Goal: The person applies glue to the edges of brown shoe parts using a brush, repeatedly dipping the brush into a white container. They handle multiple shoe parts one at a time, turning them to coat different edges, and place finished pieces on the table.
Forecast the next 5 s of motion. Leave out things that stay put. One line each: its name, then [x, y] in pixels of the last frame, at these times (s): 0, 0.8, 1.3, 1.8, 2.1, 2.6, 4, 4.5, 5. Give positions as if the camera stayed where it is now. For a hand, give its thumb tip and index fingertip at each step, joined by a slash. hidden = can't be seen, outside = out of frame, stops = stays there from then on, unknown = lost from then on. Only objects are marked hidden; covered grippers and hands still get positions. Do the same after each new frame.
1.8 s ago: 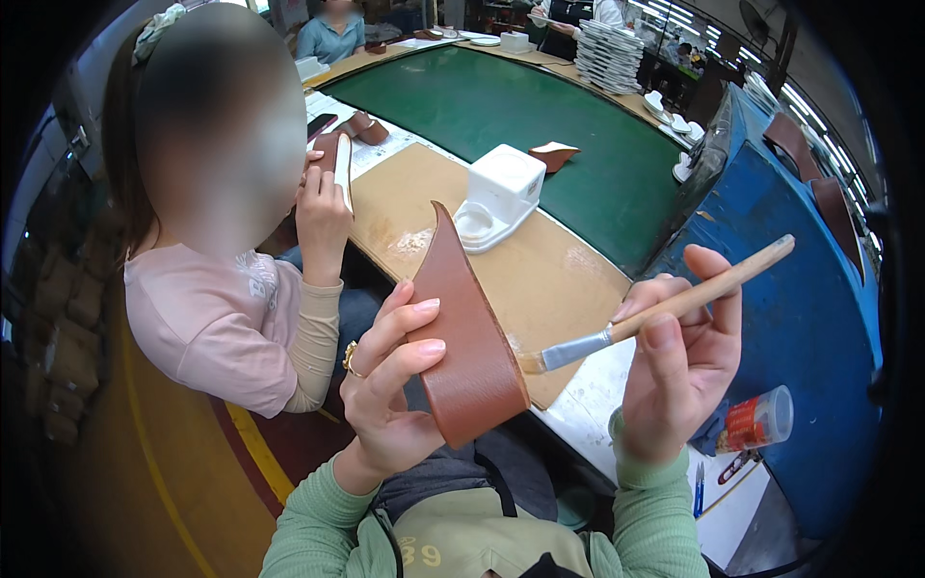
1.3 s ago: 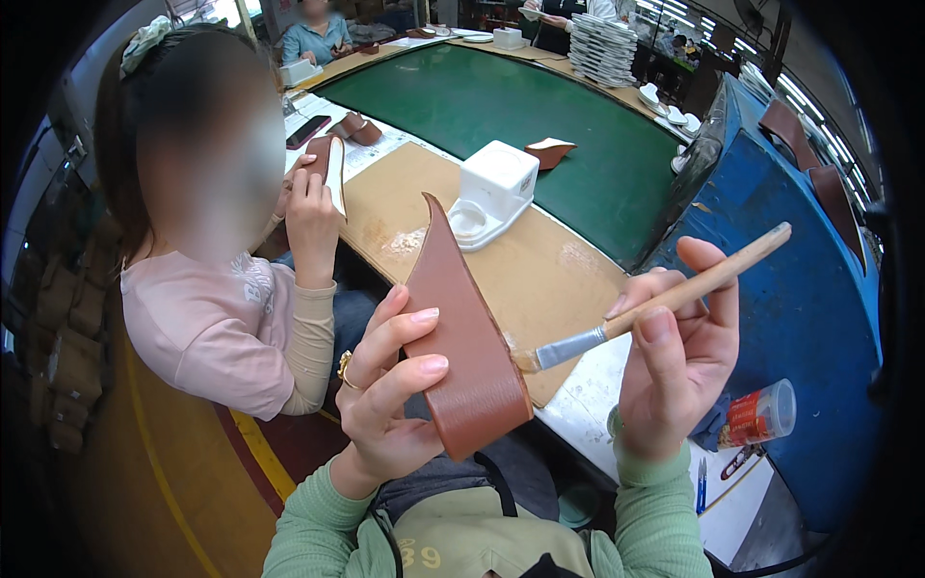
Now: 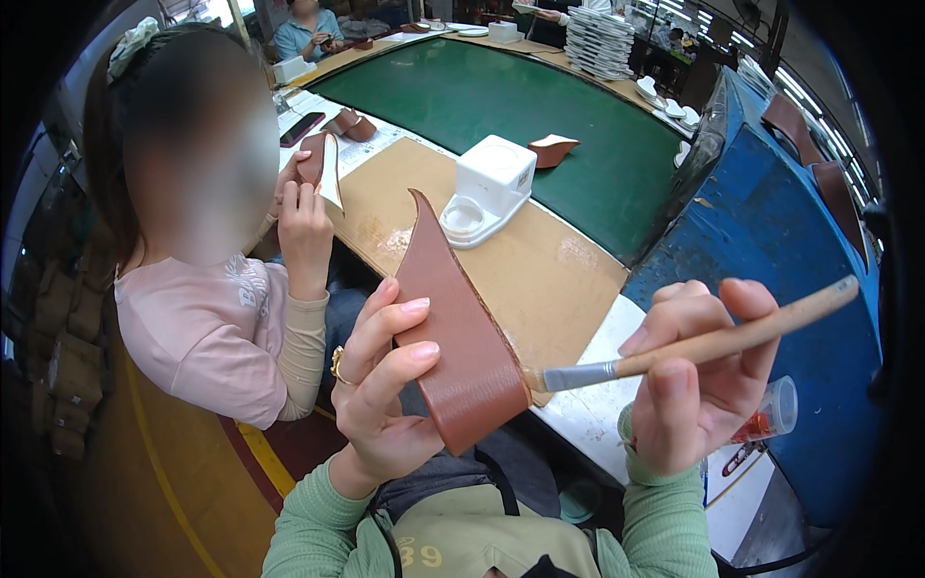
brown wedge shoe heel: [457, 345] [460, 346] [458, 352] [459, 358] [456, 357] [451, 352] [447, 344] [427, 340] [410, 358]
wooden-handled glue brush: [694, 348] [696, 373] [676, 432] [672, 363] [662, 393] [669, 357] [624, 373] [613, 238] [502, 186]
left hand: [492, 400]/[437, 349] [492, 392]/[429, 325] [484, 396]/[424, 316] [480, 396]/[420, 313] [482, 395]/[421, 310] [483, 402]/[425, 306] [477, 400]/[430, 303] [424, 363]/[412, 307] [393, 358]/[399, 329]
right hand: [667, 370]/[720, 253] [647, 426]/[748, 292] [610, 434]/[747, 404] [626, 425]/[736, 288] [593, 411]/[725, 366] [633, 416]/[744, 302] [547, 383]/[668, 348] [570, 243]/[619, 189] [488, 196]/[500, 180]

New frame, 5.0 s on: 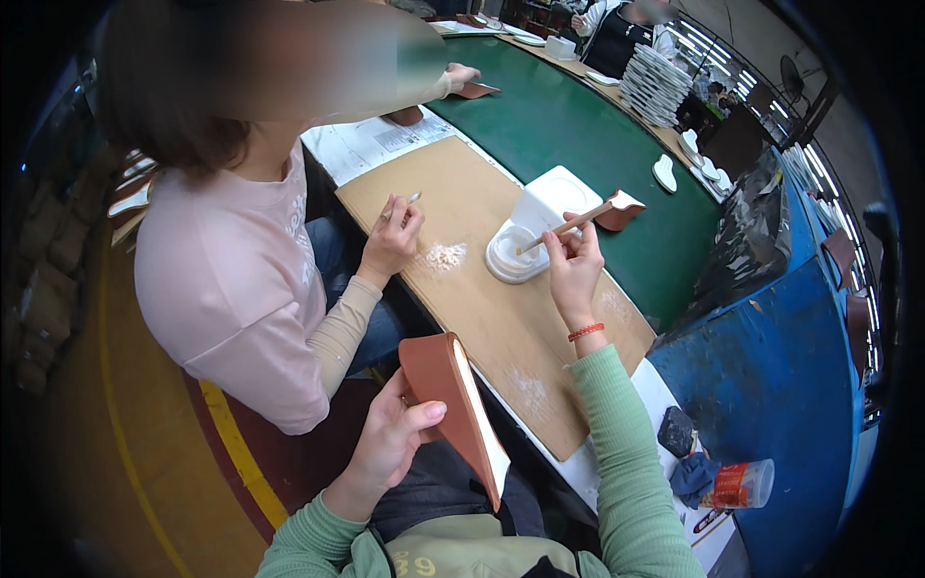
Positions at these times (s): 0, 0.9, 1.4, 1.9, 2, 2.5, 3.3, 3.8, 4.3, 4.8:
brown wedge shoe heel: [454, 405] [456, 397] [496, 436] [504, 445] [506, 444] [510, 439] [514, 435] [512, 428] [508, 423] [510, 419]
wooden-handled glue brush: [565, 227] [620, 290] [714, 402] [719, 410] [719, 413] [718, 443] [715, 446] [711, 467] [707, 480] [703, 488]
left hand: [440, 407]/[440, 367] [466, 443]/[399, 321] [513, 493]/[445, 357] [521, 502]/[448, 363] [520, 501]/[445, 357] [520, 495]/[445, 343] [523, 486]/[444, 336] [525, 479]/[436, 328] [521, 472]/[431, 322] [524, 469]/[434, 318]
right hand: [548, 234]/[564, 219] [621, 298]/[634, 250] [696, 417]/[757, 327] [701, 427]/[763, 333] [697, 431]/[765, 336] [673, 457]/[767, 379] [661, 455]/[763, 394] [652, 468]/[755, 428] [648, 481]/[744, 453] [648, 489]/[733, 462]

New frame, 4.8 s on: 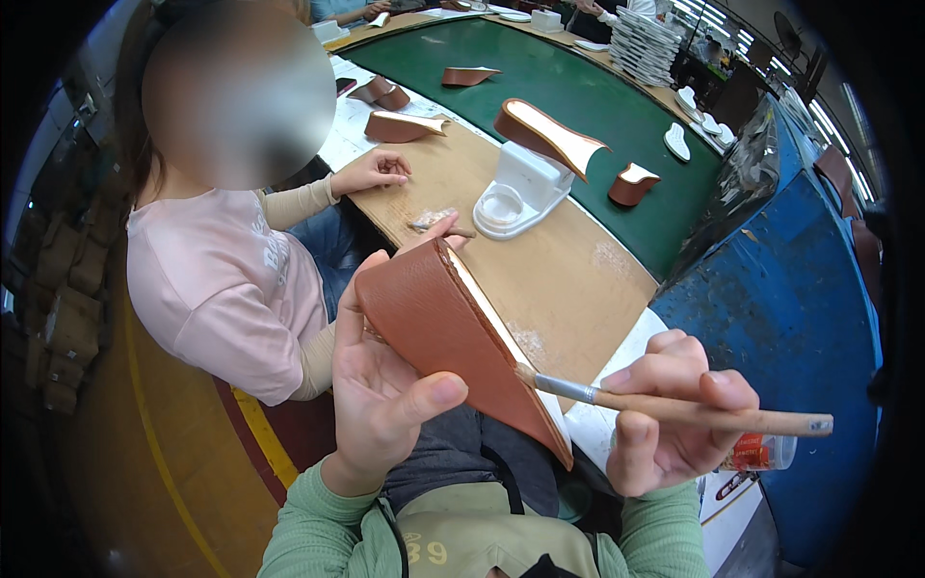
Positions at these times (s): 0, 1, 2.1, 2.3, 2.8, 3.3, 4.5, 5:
brown wedge shoe heel: [452, 335] [437, 337] [388, 288] [401, 291] [412, 305] [415, 301] [403, 294] [391, 290]
wooden-handled glue brush: [675, 410] [570, 186] [557, 197] [626, 281] [661, 340] [667, 333] [670, 373] [674, 400]
left hand: [464, 383]/[383, 250] [380, 314]/[429, 299] [394, 332]/[373, 269] [425, 352]/[385, 264] [456, 384]/[388, 272] [465, 391]/[393, 272] [451, 374]/[371, 261] [438, 362]/[361, 263]
right hand: [611, 414]/[707, 375] [562, 189]/[581, 169] [555, 205]/[566, 173] [600, 293]/[657, 203] [608, 366]/[701, 267] [636, 354]/[710, 242] [600, 394]/[711, 308] [597, 410]/[714, 349]

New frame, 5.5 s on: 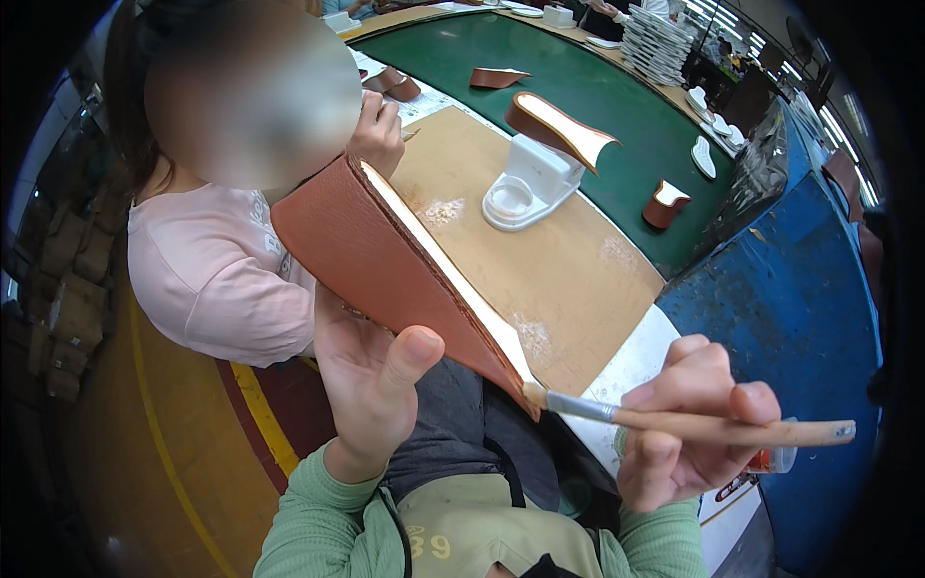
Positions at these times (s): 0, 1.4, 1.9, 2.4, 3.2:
brown wedge shoe heel: [396, 270] [432, 270] [435, 269] [446, 269] [444, 265]
wooden-handled glue brush: [691, 426] [687, 425] [671, 456] [658, 487] [633, 489]
left hand: [430, 336]/[371, 245] [438, 304]/[402, 245] [431, 293]/[407, 246] [428, 278]/[426, 250] [423, 270]/[429, 243]
right hand: [620, 430]/[743, 382] [612, 430]/[731, 408] [586, 441]/[704, 452] [603, 486]/[689, 512] [599, 493]/[652, 534]

